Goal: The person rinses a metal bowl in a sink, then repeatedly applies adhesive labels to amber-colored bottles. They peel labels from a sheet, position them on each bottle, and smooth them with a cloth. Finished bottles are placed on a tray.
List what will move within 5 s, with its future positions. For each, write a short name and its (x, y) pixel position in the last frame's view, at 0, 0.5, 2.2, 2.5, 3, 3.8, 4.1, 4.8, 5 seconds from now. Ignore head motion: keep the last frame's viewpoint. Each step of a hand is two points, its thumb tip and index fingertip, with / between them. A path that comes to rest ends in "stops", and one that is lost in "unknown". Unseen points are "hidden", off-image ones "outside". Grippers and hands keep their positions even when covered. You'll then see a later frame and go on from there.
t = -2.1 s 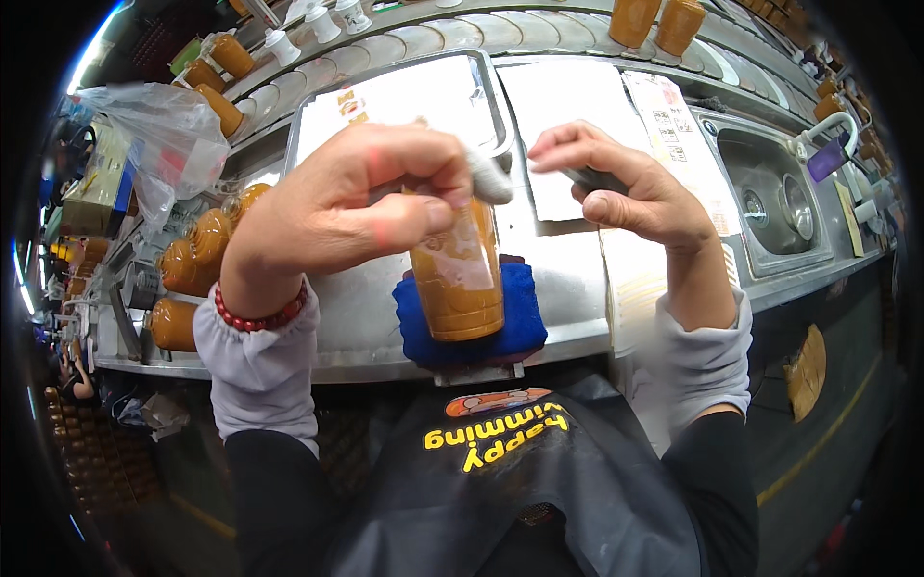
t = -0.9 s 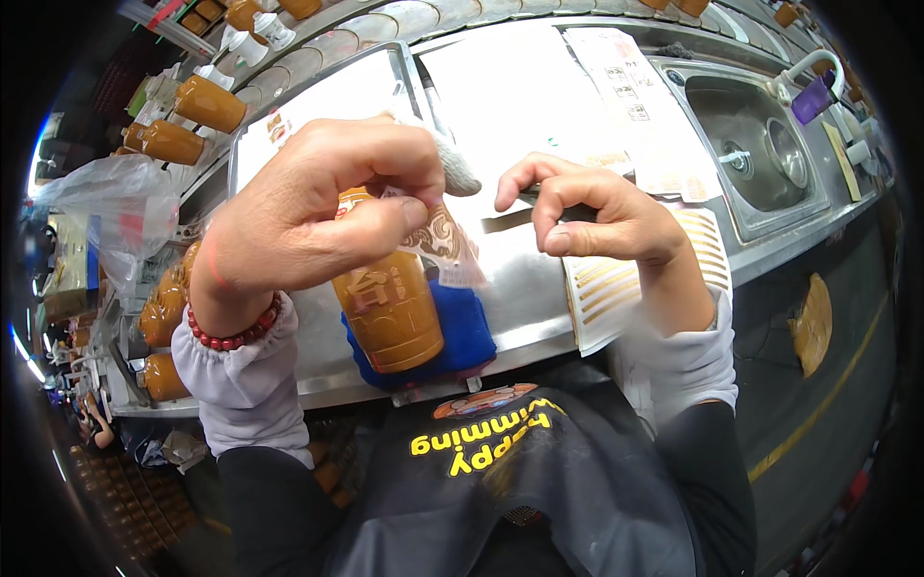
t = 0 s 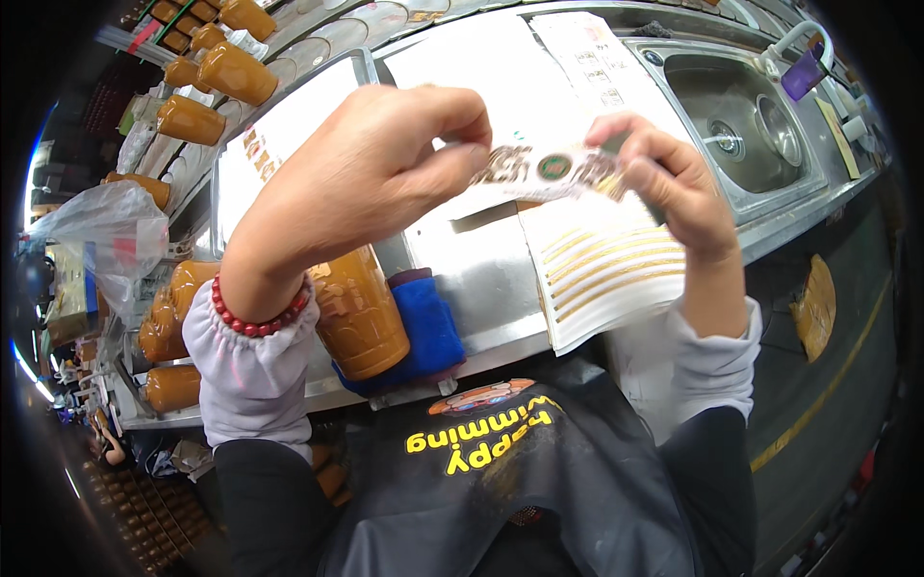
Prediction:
patterned label with green emblem: (553, 167) (713, 130) (303, 364) (380, 356) (385, 327) (382, 322) stops
dark green squeegee card: (647, 202) hidden hidden hidden (452, 286) (443, 284) (445, 282) (444, 278) (447, 275)
left hand: (469, 154)/(463, 151) (303, 267)/(317, 267) (318, 372)/(312, 283) (345, 370)/(344, 362) (343, 339)/(351, 341) stops
right hand: (633, 166)/(622, 179) (733, 144)/(741, 148) (332, 363)/(325, 352) (429, 340)/(448, 327) (419, 304)/(441, 296) (407, 297)/(435, 291) (409, 296)/(434, 291) stops

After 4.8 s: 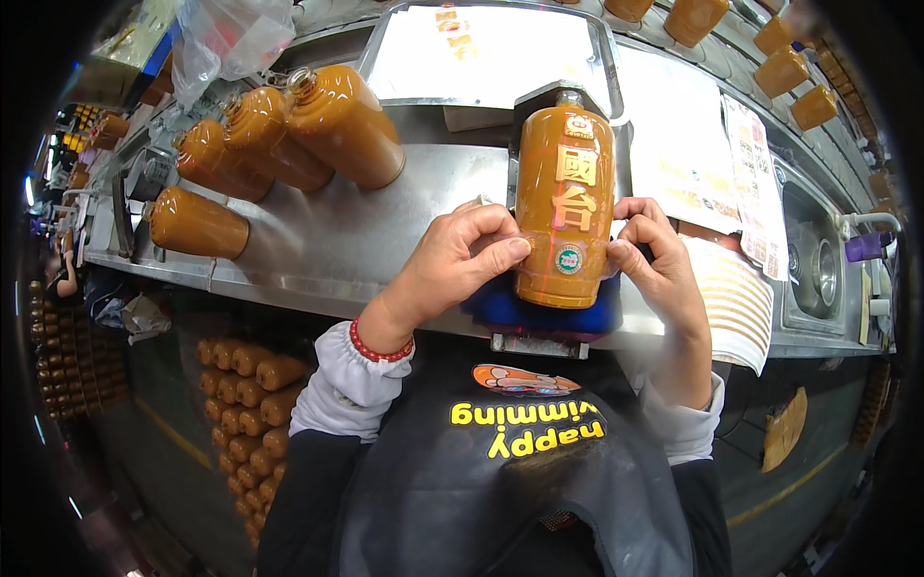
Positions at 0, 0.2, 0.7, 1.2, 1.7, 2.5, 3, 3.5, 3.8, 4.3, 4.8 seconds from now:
dark green squeegee card: (644, 252) (644, 251) (630, 264) (629, 266) (681, 251) (612, 287) (619, 283) (622, 279) (622, 279) (621, 281) hidden
left hand: (526, 249)/(512, 255) (524, 249)/(512, 257) (542, 270)/(513, 180) (545, 277)/(515, 180) (546, 281)/(515, 180) (542, 298)/(544, 235) (536, 304)/(515, 239) (557, 319)/(541, 245) (561, 313)/(546, 243) (540, 317)/(522, 250) (560, 318)/(541, 244)
right hand: (605, 248)/(620, 255) (606, 247)/(620, 253) (593, 282)/(615, 246) (582, 286)/(614, 249) (648, 255)/(668, 217) (617, 275)/(622, 256) (623, 267)/(626, 253) (627, 268)/(630, 254) (626, 268)/(629, 255) (627, 270)/(631, 252) (598, 291)/(572, 252)

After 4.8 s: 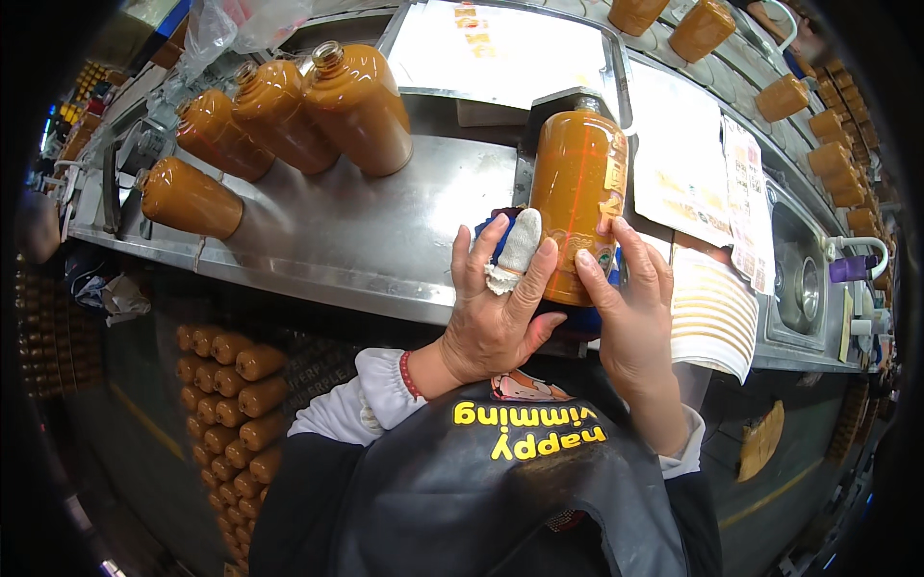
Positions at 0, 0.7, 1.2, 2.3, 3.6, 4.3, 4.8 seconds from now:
patterned label with green emblem: (589, 251) (584, 253) (574, 252) (575, 250) (577, 252) (586, 256) (561, 255)
left hand: (561, 317)/(551, 243) (561, 310)/(578, 246) (547, 305)/(536, 229) (525, 247)/(535, 219) (554, 229)/(546, 214) (555, 306)/(568, 232) (563, 307)/(532, 211)

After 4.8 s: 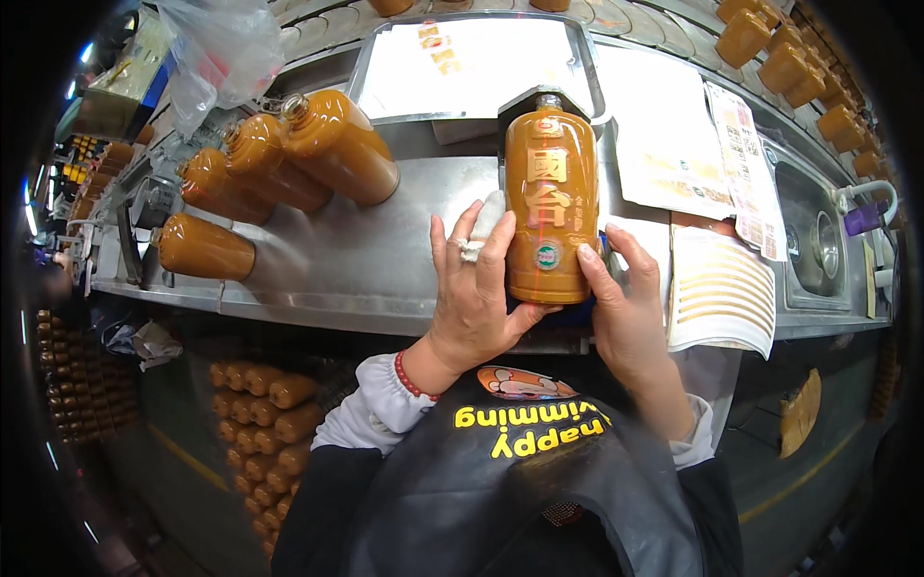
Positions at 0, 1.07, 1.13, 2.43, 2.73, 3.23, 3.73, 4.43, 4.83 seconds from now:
patterned label with green emblem: (547, 255) (552, 247) (553, 247) (570, 254) (585, 266) (549, 259) (569, 254) (566, 252) (554, 252)
dark green squeegee card: hidden hidden hidden (622, 277) (639, 269) hidden hidden (631, 250) (600, 259)
left hand: (557, 306)/(508, 217) (538, 273)/(500, 187) (542, 259)/(501, 180) (545, 243)/(562, 190) (564, 252)/(578, 247) (513, 232)/(517, 198) (548, 236)/(510, 169) (555, 241)/(507, 169) (553, 298)/(529, 211)
right hand: (602, 285)/(580, 248) (606, 278)/(591, 243) (602, 282)/(582, 246) (623, 255)/(609, 236) (645, 256)/(622, 230) (595, 267)/(609, 267) (607, 243)/(619, 247) (617, 229)/(623, 223) (609, 232)/(619, 213)

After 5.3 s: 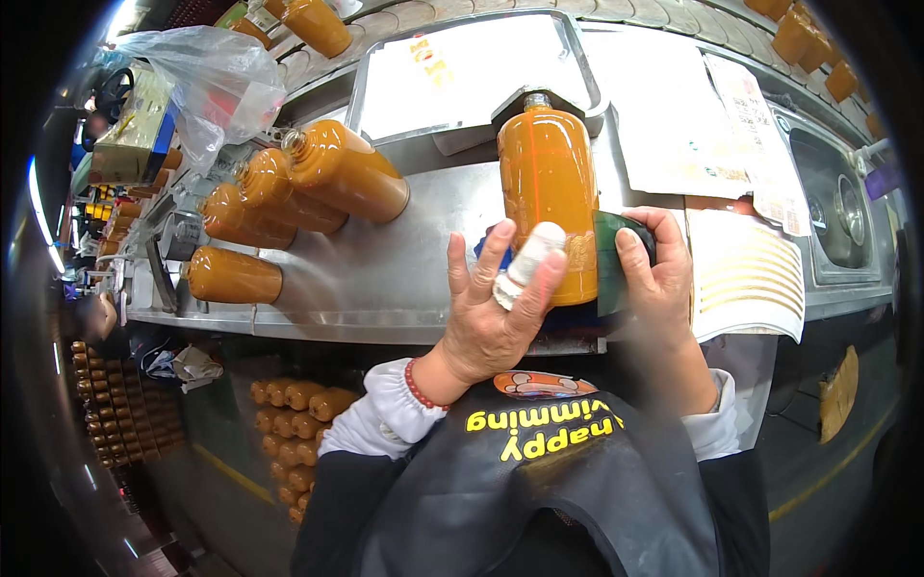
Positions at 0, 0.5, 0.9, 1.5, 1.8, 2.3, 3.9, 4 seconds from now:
patterned label with green emblem: (576, 252) (557, 253) (548, 250) (551, 254) stops
dark green squeegee card: (616, 257) (624, 234) (601, 206) (619, 234) (640, 236) (604, 277) (618, 269) (620, 270)
left hand: (542, 293)/(555, 254) (560, 307)/(523, 226) (558, 299)/(499, 208) (561, 298)/(509, 206) (563, 301)/(509, 205) (559, 298)/(503, 198) (564, 305)/(512, 214) (558, 334)/(552, 267)
right hand: (619, 234)/(623, 221) (622, 219)/(634, 204) (602, 214)/(606, 197) (605, 213)/(614, 208) (629, 220)/(639, 217) (602, 287)/(607, 266) (624, 239)/(621, 225) (622, 243)/(620, 232)

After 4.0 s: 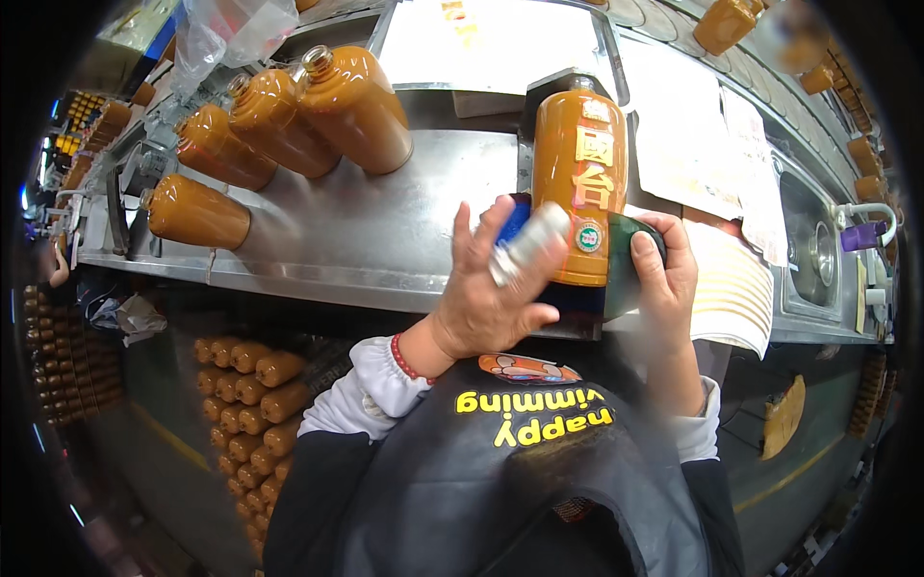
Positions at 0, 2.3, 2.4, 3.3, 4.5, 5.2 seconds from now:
amber bottle with gold characters: (579, 186) (598, 192) (598, 192) (598, 192) (582, 186) (585, 187)
dark green squeegee card: (628, 261) (727, 267) (727, 267) hidden (667, 265) (669, 272)
thin gold strip decal: hidden hidden hidden (683, 305) (612, 295) (623, 295)
left hand: (561, 315)/(564, 247) (597, 190)/(601, 136) (612, 222)/(622, 168) (669, 323)/(669, 316) (567, 280)/(532, 189) (570, 289)/(536, 186)
right hand: (636, 235)/(632, 224) (717, 287)/(711, 261) (720, 300)/(715, 274) (688, 324)/(690, 308) (629, 307)/(637, 302) (632, 308)/(642, 303)

